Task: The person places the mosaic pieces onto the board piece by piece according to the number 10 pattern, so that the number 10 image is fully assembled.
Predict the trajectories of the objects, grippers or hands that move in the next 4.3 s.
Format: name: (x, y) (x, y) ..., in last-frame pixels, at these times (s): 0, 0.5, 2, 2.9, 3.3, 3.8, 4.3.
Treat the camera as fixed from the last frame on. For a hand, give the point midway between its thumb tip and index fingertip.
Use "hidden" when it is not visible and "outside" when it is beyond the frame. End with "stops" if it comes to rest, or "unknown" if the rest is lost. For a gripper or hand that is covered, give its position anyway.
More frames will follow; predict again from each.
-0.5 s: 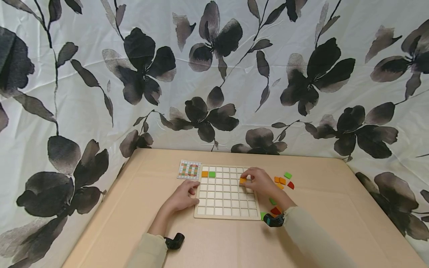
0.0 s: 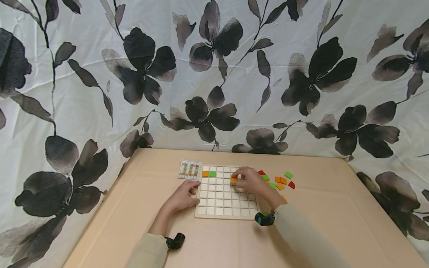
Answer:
orange square tile: (234, 180) (225, 180) (213, 178) stops
right hand: (231, 182) (222, 181) (210, 182) (209, 182) (213, 181) (219, 182) (227, 183)

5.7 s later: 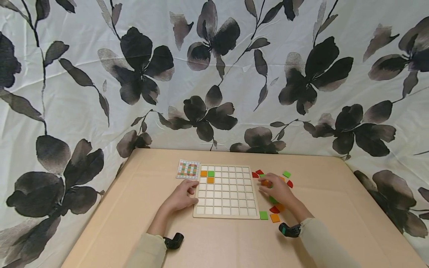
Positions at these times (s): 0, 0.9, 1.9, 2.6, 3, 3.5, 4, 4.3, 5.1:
green square tile: hidden (269, 184) (265, 181) (259, 184) (252, 185) (241, 185) (230, 186) (223, 188) (214, 188)
right hand: (257, 186) (269, 185) (263, 183) (257, 186) (251, 187) (240, 186) (229, 188) (222, 189) (213, 190)

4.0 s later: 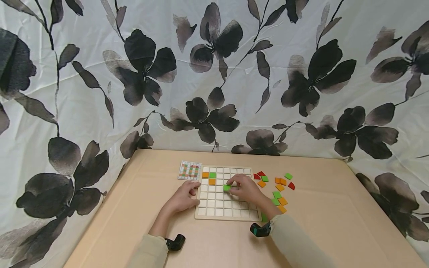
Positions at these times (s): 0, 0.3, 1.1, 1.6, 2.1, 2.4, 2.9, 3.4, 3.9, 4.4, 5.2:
green square tile: (227, 188) (221, 189) (212, 189) stops
right hand: (226, 189) (219, 190) (210, 190) (210, 191) (211, 190) (213, 190) (220, 188) (228, 190) (237, 191) (249, 190) (260, 187)

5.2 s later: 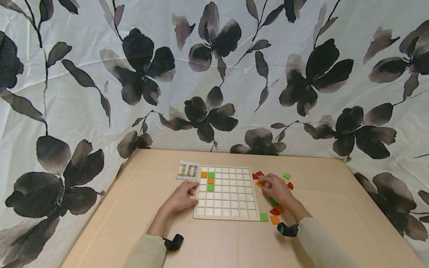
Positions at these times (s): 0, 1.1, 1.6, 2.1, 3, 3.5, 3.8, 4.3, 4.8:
orange square tile: (260, 184) (258, 187) (252, 185) (243, 187) (223, 192) (214, 194) (211, 195) stops
right hand: (259, 186) (258, 190) (251, 187) (241, 190) (222, 194) (214, 197) (210, 199) stops

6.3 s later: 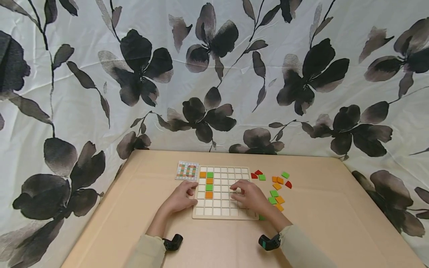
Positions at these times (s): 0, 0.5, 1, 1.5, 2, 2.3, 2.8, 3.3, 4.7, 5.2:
green square tile: (261, 217) (261, 217) (261, 217) (261, 217) (263, 215) (263, 215) (263, 210) (253, 205) (224, 204) (215, 204)
right hand: (229, 194) (243, 195) (254, 201) (259, 211) (260, 219) (262, 219) (262, 214) (252, 209) (223, 206) (214, 207)

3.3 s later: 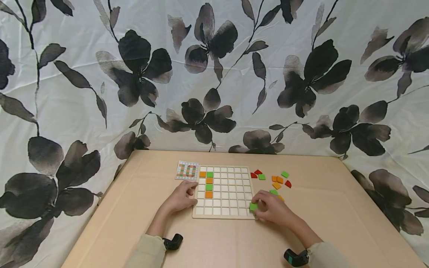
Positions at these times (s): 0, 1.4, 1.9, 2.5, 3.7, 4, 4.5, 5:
green square tile: (253, 206) (224, 205) (215, 205) (209, 204) (206, 208) stops
right hand: (252, 210) (223, 207) (214, 208) (208, 207) (208, 209) (213, 209) (223, 208) (235, 209)

